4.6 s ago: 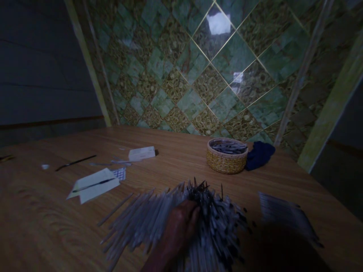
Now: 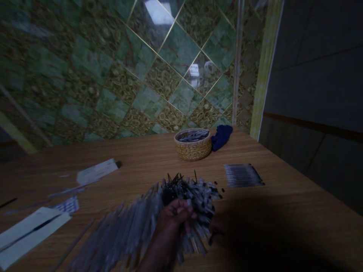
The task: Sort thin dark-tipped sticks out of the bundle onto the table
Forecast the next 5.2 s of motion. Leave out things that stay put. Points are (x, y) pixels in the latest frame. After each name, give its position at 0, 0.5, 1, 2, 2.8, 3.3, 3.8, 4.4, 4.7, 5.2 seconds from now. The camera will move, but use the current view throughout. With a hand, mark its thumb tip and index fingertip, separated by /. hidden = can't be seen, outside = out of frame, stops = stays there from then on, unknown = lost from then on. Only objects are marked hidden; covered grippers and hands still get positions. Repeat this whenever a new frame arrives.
thin dark-tipped stick: (201, 221) (192, 222) (194, 219) hidden (200, 215) (196, 221) (196, 223) (196, 222) (201, 219) hidden
left hand: (194, 206)/(189, 209) (186, 206)/(183, 208) (186, 208)/(184, 210) unknown

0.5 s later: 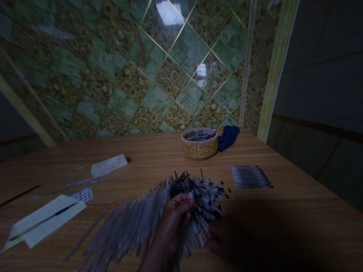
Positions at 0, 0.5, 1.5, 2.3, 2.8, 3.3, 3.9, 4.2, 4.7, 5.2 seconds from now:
thin dark-tipped stick: (200, 217) (202, 214) hidden (208, 211) (204, 216) (204, 218) (204, 217) (209, 214) hidden hidden
right hand: (210, 246)/(214, 245) (226, 213)/(228, 220) (238, 208)/(238, 217) (227, 229)/(224, 220) (220, 240)/(217, 237) (221, 241)/(216, 245) (220, 241)/(217, 251) (228, 228)/(226, 237) (243, 209)/(248, 220) (235, 252)/(226, 232)

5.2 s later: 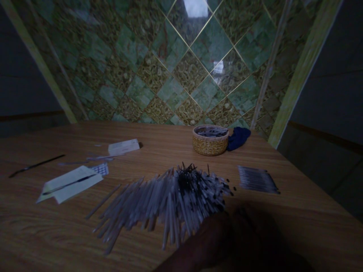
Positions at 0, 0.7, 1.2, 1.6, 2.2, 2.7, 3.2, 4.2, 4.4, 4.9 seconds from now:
thin dark-tipped stick: hidden (229, 219) (208, 188) (210, 195) (213, 193) hidden hidden (230, 222) (229, 205) (233, 196)
left hand: (238, 240)/(237, 242) (240, 228)/(245, 235) (211, 193)/(210, 191) (212, 196)/(212, 195) (211, 196)/(210, 196) unknown
right hand: (236, 240)/(229, 222) (233, 214)/(231, 220) unknown

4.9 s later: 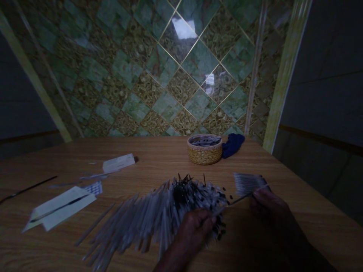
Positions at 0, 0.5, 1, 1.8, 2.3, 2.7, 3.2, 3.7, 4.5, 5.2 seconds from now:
thin dark-tipped stick: (227, 206) (226, 212) (223, 214) (227, 224) (226, 228) (224, 227) (226, 227) (224, 228) (223, 228) (226, 225)
left hand: (215, 218)/(216, 231) (221, 221)/(220, 239) (220, 219)/(220, 241) (225, 228)/(223, 250) (225, 231)/(220, 255) (223, 230)/(218, 251) (220, 234)/(215, 246) (221, 235)/(215, 246) (219, 235)/(217, 247) (219, 230)/(221, 236)
right hand: (253, 190)/(256, 202) (248, 196)/(251, 210) (240, 205)/(245, 215) (237, 215)/(240, 222) (236, 221)/(239, 229) (234, 221)/(236, 229) (237, 218)/(237, 221) (237, 223)/(236, 224) (236, 223)/(237, 228) (236, 221)/(239, 227)

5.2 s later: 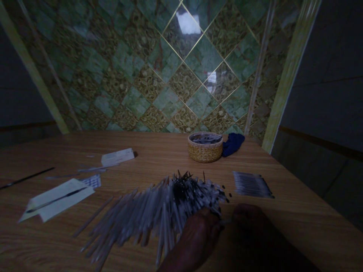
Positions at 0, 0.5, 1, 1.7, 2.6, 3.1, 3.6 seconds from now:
thin dark-tipped stick: (225, 221) (227, 214) (226, 216) (249, 194) hidden hidden hidden
left hand: (218, 226)/(220, 233) (210, 225)/(214, 232) (213, 221)/(215, 230) (189, 198)/(193, 201) (179, 196)/(183, 199) (177, 197)/(181, 200) (179, 200)/(182, 200)
right hand: (236, 218)/(238, 223) (240, 204)/(241, 209) (240, 218)/(237, 221) (258, 199)/(253, 202) (202, 234)/(199, 232) (203, 232)/(199, 230) (217, 235)/(209, 232)

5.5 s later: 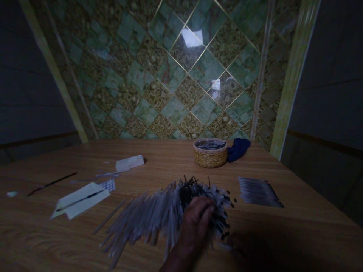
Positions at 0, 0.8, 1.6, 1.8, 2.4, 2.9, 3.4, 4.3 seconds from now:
thin dark-tipped stick: (226, 246) (225, 248) (234, 230) (237, 224) (236, 230) (230, 234) (229, 241) (211, 251)
left hand: (212, 208)/(216, 207) (203, 198)/(201, 199) (230, 223)/(228, 225) (198, 206)/(203, 209) (189, 236)/(188, 242) (209, 250)/(209, 259) (220, 262)/outside (212, 237)/(215, 239)

